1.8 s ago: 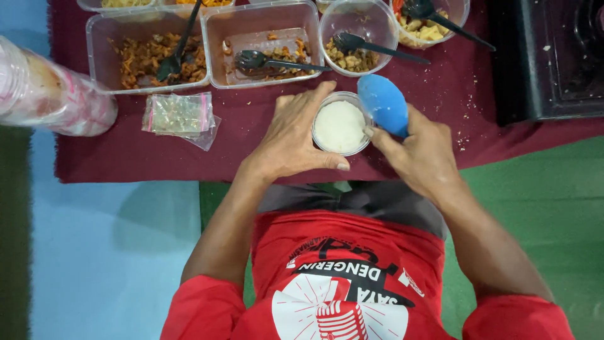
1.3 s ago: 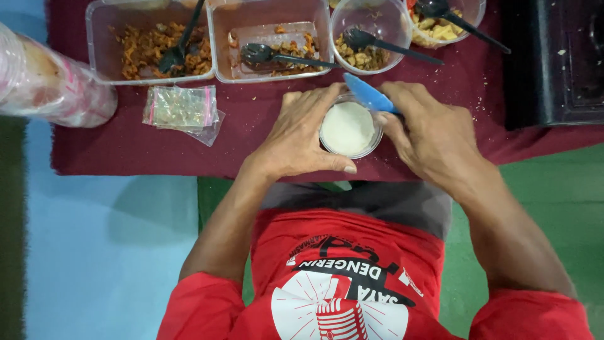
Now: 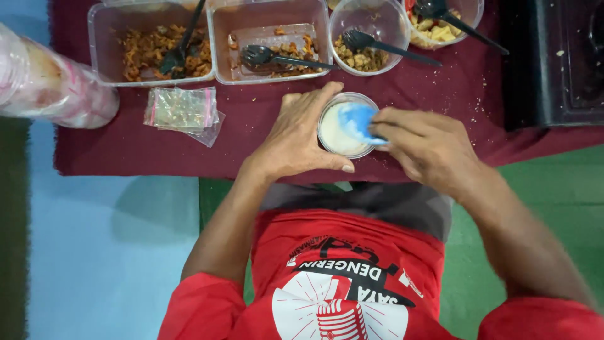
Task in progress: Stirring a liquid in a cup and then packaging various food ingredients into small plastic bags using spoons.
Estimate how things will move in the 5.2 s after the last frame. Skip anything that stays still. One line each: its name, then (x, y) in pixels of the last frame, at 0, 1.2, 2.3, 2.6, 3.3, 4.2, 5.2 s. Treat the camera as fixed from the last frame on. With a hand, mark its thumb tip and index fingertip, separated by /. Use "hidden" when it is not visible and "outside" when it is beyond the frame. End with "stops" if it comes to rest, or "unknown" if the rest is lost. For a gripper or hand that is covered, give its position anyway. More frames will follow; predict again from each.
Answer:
blue plastic rice paddle: (362, 124) (356, 122) (347, 122) (365, 115) (382, 98) (347, 119) (347, 127)
right hand: (377, 140)/(372, 130) (369, 151)/(369, 135) (370, 136)/(367, 137) (378, 139)/(374, 127) (386, 121)/(387, 88) (360, 146)/(361, 129) (367, 143)/(360, 134)

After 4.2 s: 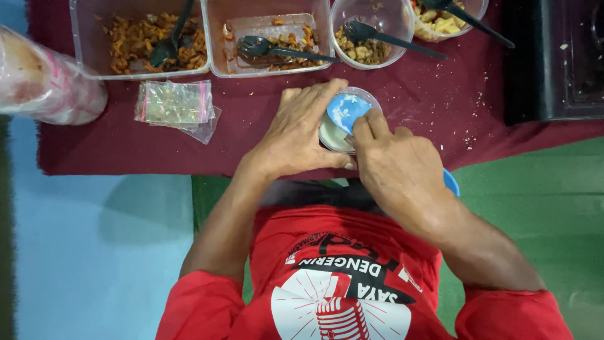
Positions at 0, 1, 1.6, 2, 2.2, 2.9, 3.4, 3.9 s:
blue plastic rice paddle: (350, 112) (351, 121) (374, 96) (371, 117) (362, 119) (350, 116) (353, 119) (387, 104)
right hand: (363, 141)/(365, 123) (370, 138)/(364, 128) (379, 124)/(377, 83) (381, 144)/(377, 124) (379, 145)/(376, 126) (378, 141)/(366, 128) (376, 130)/(367, 122) (379, 130)/(390, 91)

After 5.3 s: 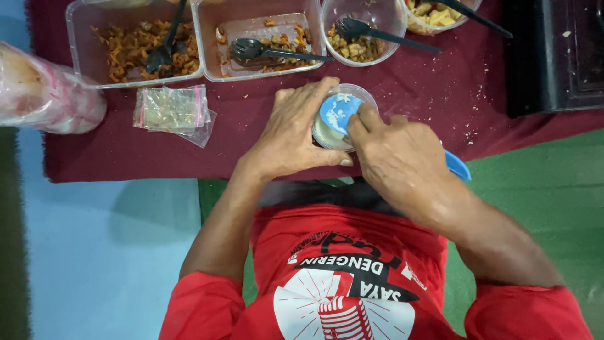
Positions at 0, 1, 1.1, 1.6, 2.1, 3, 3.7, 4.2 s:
blue plastic rice paddle: (342, 112) (383, 109) (378, 101) (370, 102) (346, 113) (340, 113) (375, 96) (355, 113)
right hand: (368, 141)/(362, 129) (369, 133)/(384, 89) (372, 129)/(380, 84) (376, 134)/(373, 109) (370, 141)/(361, 123) (368, 127)/(354, 122) (376, 119)/(381, 78) (371, 142)/(363, 123)

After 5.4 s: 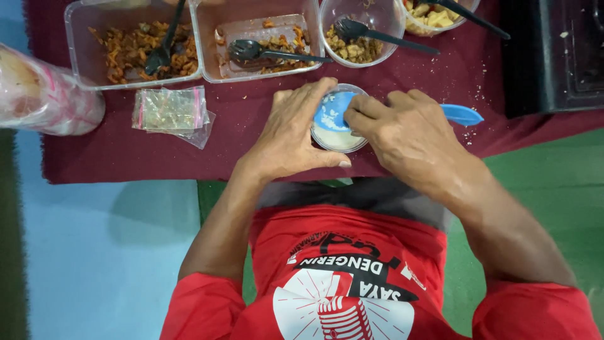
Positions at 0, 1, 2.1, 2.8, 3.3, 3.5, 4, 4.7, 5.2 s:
blue plastic rice paddle: (337, 111) (365, 100) (337, 115) (372, 97) (357, 105) (344, 116) (341, 117) (365, 110) (378, 92)
right hand: (363, 124)/(354, 122) (371, 120)/(368, 94) (357, 129)/(353, 127) (368, 118)/(373, 84) (366, 135)/(363, 113) (363, 140)/(358, 126) (369, 144)/(360, 128) (381, 135)/(372, 111) (378, 117)/(385, 80)

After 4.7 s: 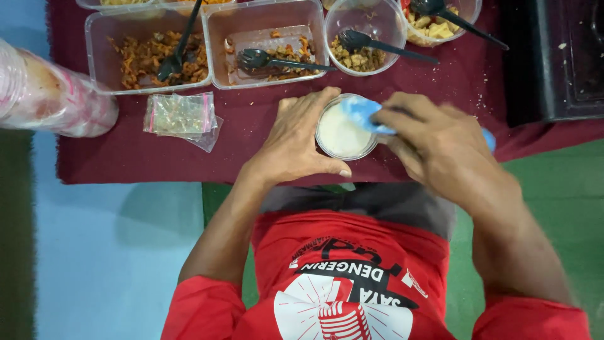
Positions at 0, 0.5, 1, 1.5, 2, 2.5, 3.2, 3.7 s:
blue plastic rice paddle: (366, 115) (379, 98) (357, 122) (349, 123) (350, 126) (394, 143) (425, 103) (464, 104)
clear plastic cup of white rice: (346, 127) (352, 131) (351, 132) (350, 130) (352, 131) (354, 132) (382, 127) (420, 120)
left hand: (350, 178)/(339, 93) (353, 180)/(337, 89) (354, 179)/(344, 96) (352, 176)/(345, 95) (353, 176)/(346, 95) (353, 175)/(345, 96) (352, 173)/(342, 94) (350, 166)/(346, 103)
right hand: (381, 140)/(373, 116) (380, 123)/(386, 88) (371, 148)/(368, 134) (371, 143)/(365, 136) (372, 139)/(368, 137) (399, 165)/(396, 161) (412, 133)/(422, 114) (449, 130)/(458, 125)

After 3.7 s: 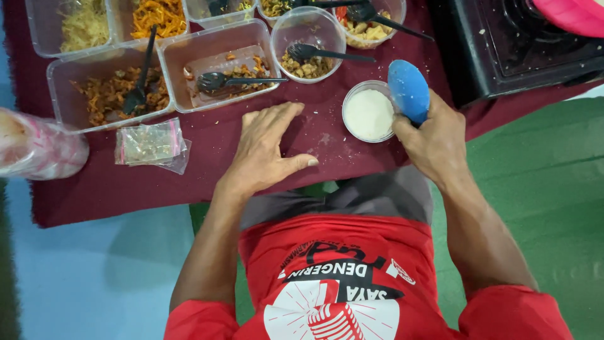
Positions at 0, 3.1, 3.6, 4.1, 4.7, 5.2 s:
left hand: (316, 163)/(302, 106) (326, 227)/(318, 207) (342, 219)/(328, 182) (257, 203)/(247, 193) (169, 157)/(158, 148) (150, 148)/(151, 146)

